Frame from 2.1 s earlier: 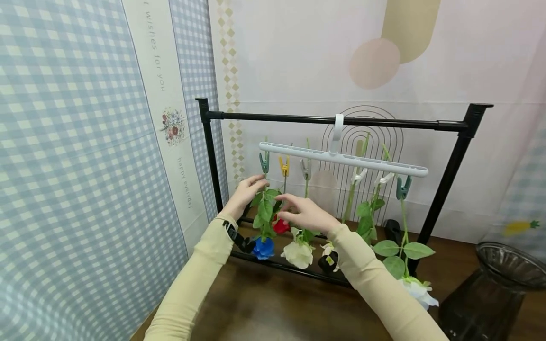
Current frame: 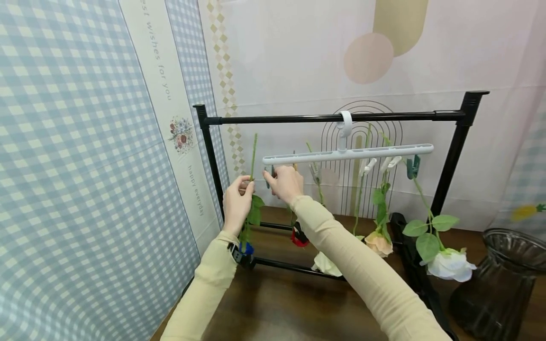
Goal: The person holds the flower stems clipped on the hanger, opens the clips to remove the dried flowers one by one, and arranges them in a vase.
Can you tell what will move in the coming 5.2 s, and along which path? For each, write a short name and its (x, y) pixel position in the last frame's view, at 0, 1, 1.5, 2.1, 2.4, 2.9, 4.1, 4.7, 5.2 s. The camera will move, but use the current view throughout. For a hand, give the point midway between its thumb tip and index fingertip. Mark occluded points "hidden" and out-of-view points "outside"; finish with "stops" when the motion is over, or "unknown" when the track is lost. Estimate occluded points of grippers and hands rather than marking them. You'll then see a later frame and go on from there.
blue rose with leafy stem: (252, 214) (226, 213) (246, 218) (280, 231) (284, 230) (294, 231) (413, 165) (521, 145) outside
left hand: (256, 180) (273, 193) (298, 218) (331, 235) (337, 237) (346, 240) (456, 264) (485, 265) (496, 264)
right hand: (271, 180) (290, 210) (314, 224) (341, 237) (342, 240) (354, 240) (473, 198) (511, 209) (526, 214)

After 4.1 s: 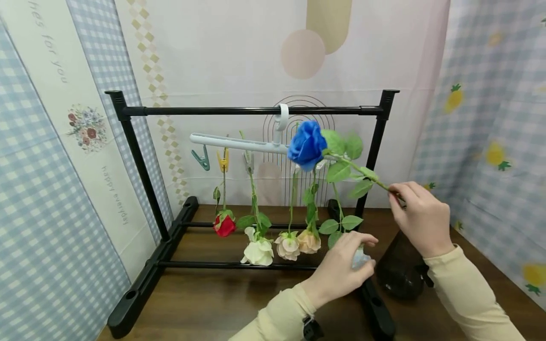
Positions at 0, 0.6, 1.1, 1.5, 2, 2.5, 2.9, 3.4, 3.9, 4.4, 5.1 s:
blue rose with leafy stem: (343, 162) (424, 144) (450, 154) (448, 159) (412, 196) (412, 201) (414, 206) stops
red rose with stem: (224, 205) (224, 205) (224, 205) (224, 205) (224, 205) (224, 205) (224, 205) (224, 205) (224, 205) (226, 213) (235, 216)
left hand: (377, 251) (399, 248) (407, 245) (416, 245) (415, 244) (405, 247) (386, 253) (298, 205) (222, 175) (230, 182) (238, 187)
right hand: (390, 191) (418, 198) (428, 202) (427, 205) (425, 208) (412, 213) (384, 212) (316, 194) (248, 173) (226, 165) (227, 167)

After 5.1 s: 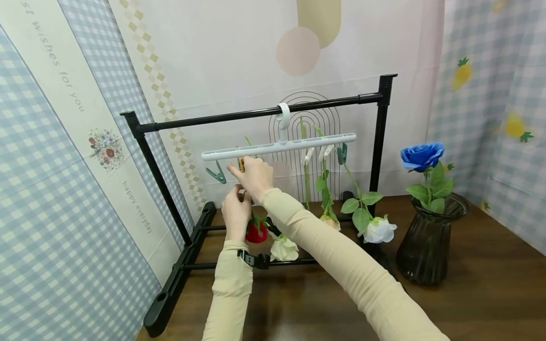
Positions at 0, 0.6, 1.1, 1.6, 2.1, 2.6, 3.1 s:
red rose with stem: (253, 215) (249, 218) (244, 225) (210, 230) (198, 234) (208, 225) (223, 224)
left hand: (252, 188) (250, 188) (248, 193) (236, 205) (228, 215) (244, 215) (258, 218)
right hand: (239, 171) (242, 170) (244, 171) (248, 173) (249, 174) (246, 176) (246, 181)

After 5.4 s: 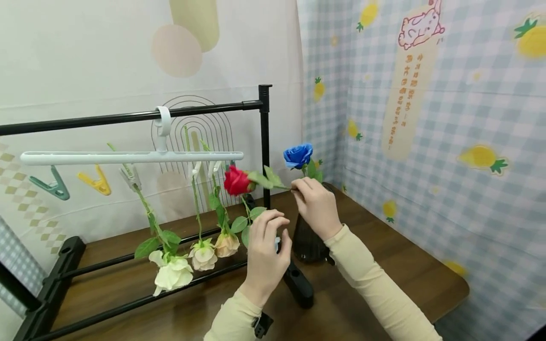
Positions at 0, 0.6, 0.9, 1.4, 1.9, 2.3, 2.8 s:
red rose with stem: (263, 183) (308, 159) (319, 157) (320, 155) (318, 163) (313, 182) hidden
left hand: (288, 224) (307, 217) (311, 215) (312, 213) (313, 213) (311, 215) (291, 212)
right hand: (293, 189) (314, 180) (318, 181) (315, 183) (316, 184) (324, 185) (303, 182)

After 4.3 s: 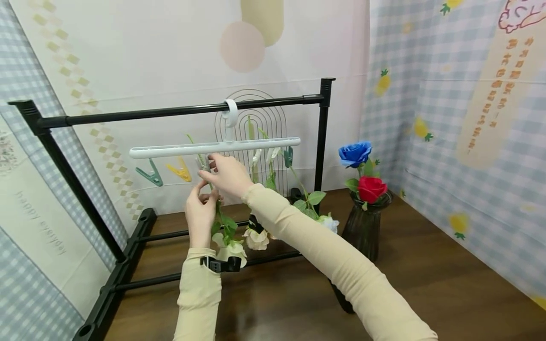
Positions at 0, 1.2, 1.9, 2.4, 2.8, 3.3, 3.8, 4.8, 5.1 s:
large cream rose with leafy stem: (222, 220) (211, 223) (168, 231) (165, 223) (169, 221) (179, 221) (199, 223) (253, 205) (259, 197)
left hand: (215, 182) (213, 187) (203, 199) (210, 208) (218, 212) (227, 213) (245, 213) (300, 221) (322, 242)
right hand: (206, 167) (211, 167) (215, 170) (208, 171) (206, 172) (230, 204) (253, 214) (298, 195) (304, 194)

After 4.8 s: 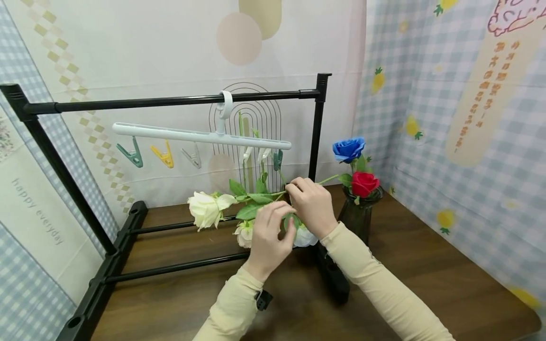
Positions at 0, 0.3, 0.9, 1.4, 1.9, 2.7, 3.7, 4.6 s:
large cream rose with leafy stem: (247, 199) (253, 191) (285, 154) (343, 125) (354, 133) (365, 147) (345, 171) (345, 170)
left hand: (295, 215) (316, 235) (333, 234) (338, 223) (347, 214) (353, 213) (350, 214) (257, 179)
right hand: (292, 189) (299, 188) (322, 173) (346, 168) (353, 175) (358, 177) (347, 190) (281, 173)

